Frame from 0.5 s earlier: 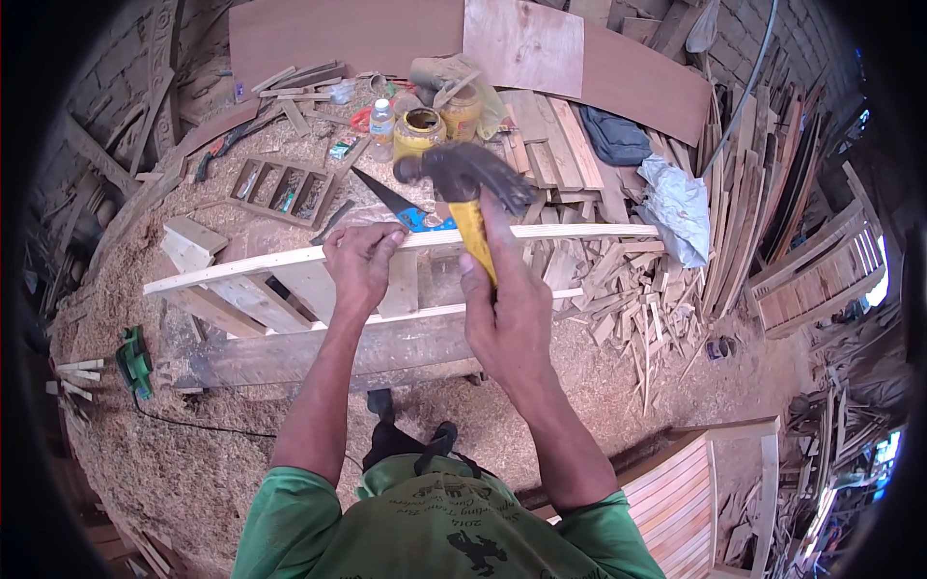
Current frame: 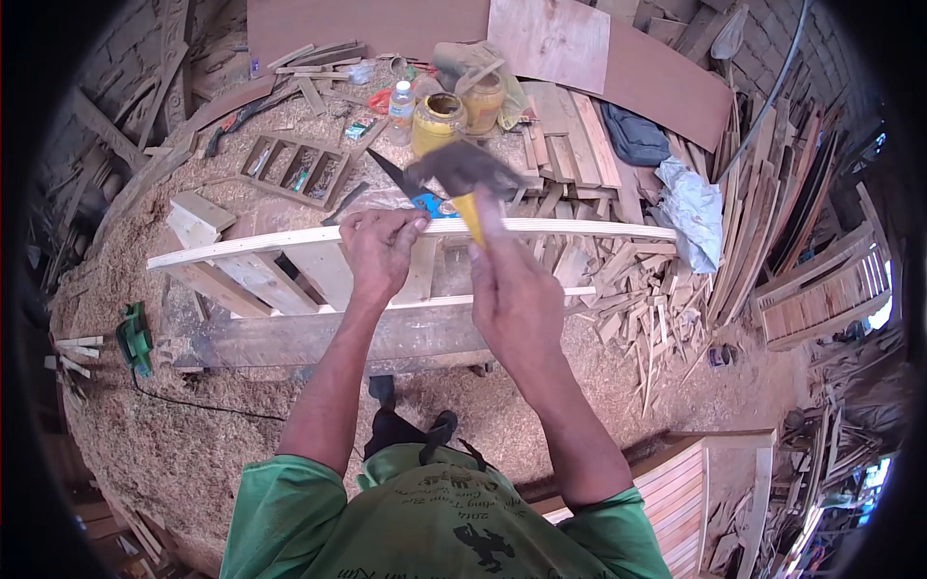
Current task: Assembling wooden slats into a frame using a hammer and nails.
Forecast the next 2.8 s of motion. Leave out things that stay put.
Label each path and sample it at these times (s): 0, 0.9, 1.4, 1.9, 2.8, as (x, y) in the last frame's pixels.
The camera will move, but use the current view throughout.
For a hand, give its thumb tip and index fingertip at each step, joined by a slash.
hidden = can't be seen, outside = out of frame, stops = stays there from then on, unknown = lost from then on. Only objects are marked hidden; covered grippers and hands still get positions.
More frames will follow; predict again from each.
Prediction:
claw hammer with yellow handle: (466, 198) (467, 217) (485, 236) (684, 180) (642, 186)
left hand: (422, 223)/(420, 219) (423, 223)/(418, 220) (413, 238)/(407, 218) (418, 244)/(411, 222) (424, 243)/(418, 193)
right hand: (476, 259)/(484, 193) (480, 267)/(484, 206) (485, 277)/(502, 231) (550, 244)/(596, 176) (527, 244)/(560, 183)

